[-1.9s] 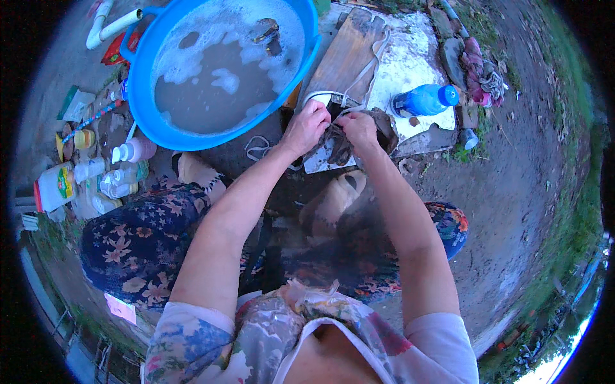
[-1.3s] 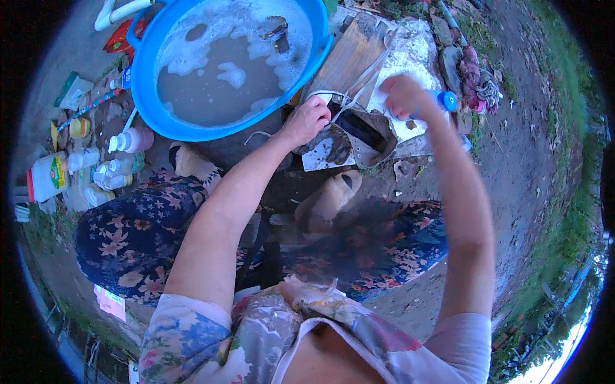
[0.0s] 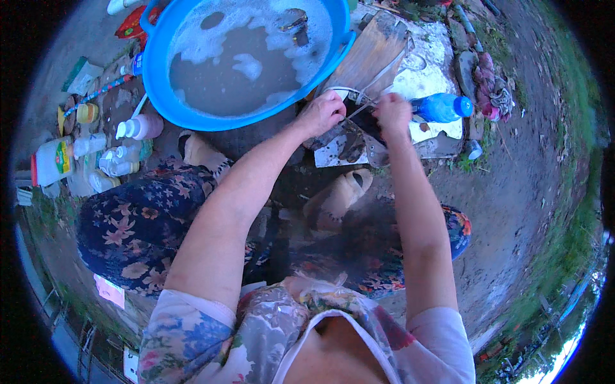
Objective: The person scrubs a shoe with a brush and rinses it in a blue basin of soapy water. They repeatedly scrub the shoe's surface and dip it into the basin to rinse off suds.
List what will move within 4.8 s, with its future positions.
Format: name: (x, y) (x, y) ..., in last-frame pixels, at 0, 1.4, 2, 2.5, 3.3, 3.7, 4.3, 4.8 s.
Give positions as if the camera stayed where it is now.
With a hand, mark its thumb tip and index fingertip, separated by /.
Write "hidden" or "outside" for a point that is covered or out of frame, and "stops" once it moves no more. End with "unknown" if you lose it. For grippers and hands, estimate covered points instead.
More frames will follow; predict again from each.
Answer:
patterned canvas sneaker with white toe cap: (357, 125) (358, 135) (359, 131) (362, 140) (367, 136) stops
grey-white shoelace: (377, 82) (376, 82) (370, 128) (373, 117) (355, 136) (388, 80) (408, 55) (405, 66)
left hand: (340, 117)/(340, 114) (333, 129)/(337, 127) (350, 129)/(353, 108) (345, 120)/(348, 115) (408, 62)/(415, 65) (414, 36)/(422, 49) (386, 77)/(390, 62) (364, 103)/(368, 92)
right hand: (377, 95)/(379, 101) (391, 55)/(386, 53) (357, 180)/(362, 176) (379, 104)/(384, 104) (334, 212)/(333, 199) (414, 48)/(391, 54) (463, 16)/(457, 14) (468, 8)/(458, 8)

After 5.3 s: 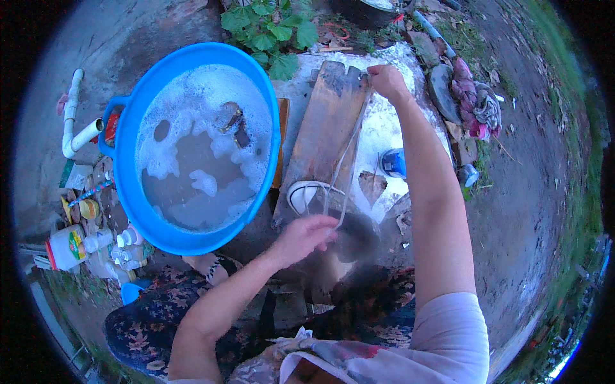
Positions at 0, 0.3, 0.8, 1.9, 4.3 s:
grey-white shoelace: (351, 144) (354, 144) (271, 234) (269, 195) hidden
left hand: (328, 231)/(336, 224) (322, 221)/(329, 210) (239, 288)/(236, 284) (325, 200)/(331, 180) unknown
right hand: (370, 78)/(366, 75) (390, 70)/(390, 69) (345, 94)/(347, 85) (344, 177)/(342, 170) (308, 185)/(310, 179)

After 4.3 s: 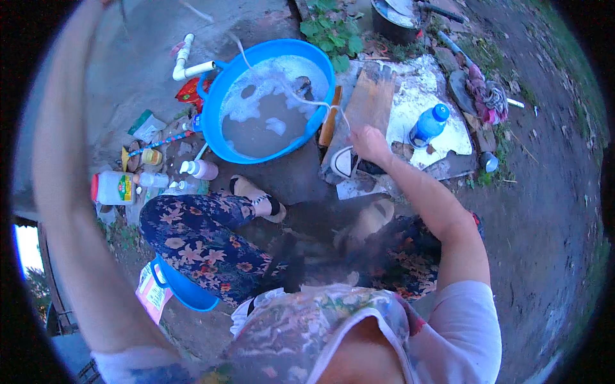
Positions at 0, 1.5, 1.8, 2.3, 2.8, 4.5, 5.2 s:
patterned canvas sneaker with white toe cap: (365, 165) (372, 157) (376, 163) (379, 164) (410, 135) hidden hidden
patterned canvas sneaker with white toe cap: (303, 87) (303, 87) (303, 87) (303, 87) (303, 87) (295, 103) (261, 82)
grey-white shoelace: hidden (348, 129) (315, 129) (277, 112) (246, 100) hidden hidden
right hand: (350, 136)/(352, 136) (373, 141)/(382, 137) (375, 155)/(390, 142) (382, 162)/(393, 155) (426, 136)/(426, 123) (297, 106)/(306, 103) (278, 90)/(271, 89)

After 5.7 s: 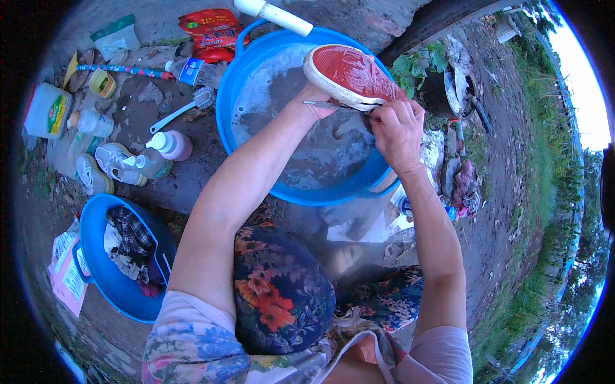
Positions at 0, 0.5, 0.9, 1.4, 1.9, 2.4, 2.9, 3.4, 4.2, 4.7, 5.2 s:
patterned canvas sneaker with white toe cap: (354, 79) (349, 79) (441, 102) (400, 198) (365, 200) (360, 197) (361, 199) (366, 201) (367, 199) stops
grey-white shoelace: hidden hidden (439, 103) (405, 197) (371, 195) (364, 196) (361, 198) (364, 210) (367, 204) (366, 211) (365, 202)
left hand: (347, 58)/(363, 53) (339, 56)/(357, 53) (439, 86)/(434, 68) (397, 184)/(396, 181) (355, 203)/(359, 197) (350, 207)/(348, 203) (343, 209)/(342, 200) (360, 216)/(357, 213) (360, 219)/(359, 216) (356, 219)/(360, 211) (363, 217)/(358, 222)
right hand: (377, 121)/(376, 116) (373, 121)/(374, 114) (441, 132)/(451, 130) (405, 212)/(411, 208) (374, 206)/(377, 202) (362, 212)/(368, 205) (370, 217)/(370, 208) (368, 216)/(370, 210) (371, 221)/(369, 222) stops

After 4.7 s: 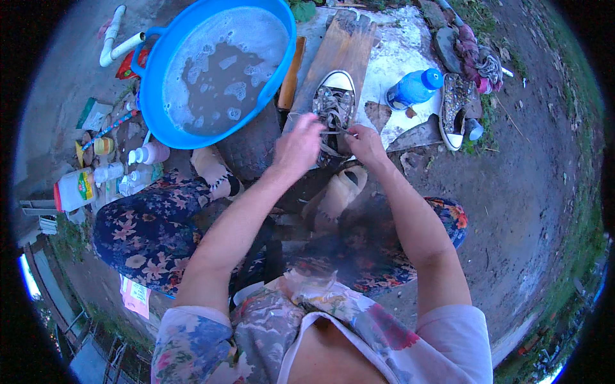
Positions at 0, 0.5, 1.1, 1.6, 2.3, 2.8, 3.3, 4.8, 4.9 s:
patterned canvas sneaker with white toe cap: (333, 113) (328, 110) (332, 113) (328, 113) (339, 126) (337, 126) (334, 124) (333, 110) (340, 115)
grey-white shoelace: (332, 125) (328, 115) (331, 120) (327, 120) (309, 139) (327, 131) (331, 124) (323, 112) (332, 112)
left hand: (315, 138)/(317, 127) (333, 133)/(333, 140) (340, 137)/(334, 138) (341, 134)/(339, 138) (267, 133)/(263, 132) (323, 136)/(322, 131) (324, 127)/(320, 130) (311, 121)/(305, 121) (313, 119)/(308, 118)
right hand: (350, 137)/(349, 133) (347, 135)/(349, 131) (348, 139)/(351, 136) (343, 121)/(349, 127) (367, 118)/(372, 128) (365, 138)/(366, 132) (338, 144)/(344, 146) (319, 123)/(324, 129) (321, 121)/(324, 129)

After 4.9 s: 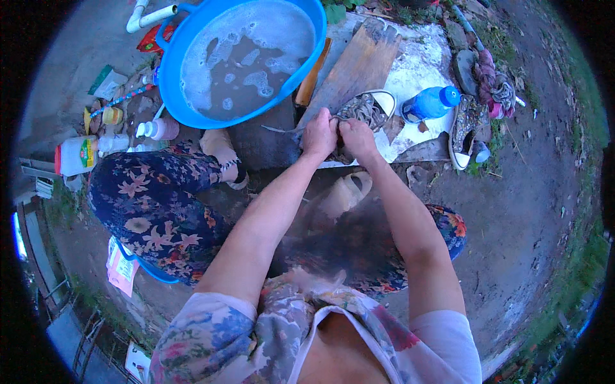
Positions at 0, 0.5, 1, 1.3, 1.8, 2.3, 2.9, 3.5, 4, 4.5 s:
patterned canvas sneaker with white toe cap: (357, 119) (357, 115) (351, 120) (356, 117) (357, 112) (357, 114) (354, 109) (350, 120) (346, 111) (348, 115)
grey-white shoelace: (351, 115) (355, 112) (356, 125) (358, 113) (337, 123) (353, 120) (348, 111) (309, 136) (338, 111) (341, 112)
left hand: (332, 120)/(326, 117) (327, 125)/(321, 115) (327, 116)/(315, 109) (346, 123)/(351, 122) (297, 128)/(303, 120) (338, 126)/(336, 125) (370, 127)/(362, 130) (288, 133)/(284, 135) (344, 140)/(337, 136) (321, 115)/(316, 109)
right hand: (340, 121)/(340, 130) (330, 116)/(334, 124) (371, 141)/(376, 144) (364, 137)/(372, 134) (383, 128)/(385, 122) (387, 122)/(389, 122) (382, 115)/(383, 123) (386, 121)/(385, 129) (356, 128)/(357, 126) (382, 132)/(384, 122)

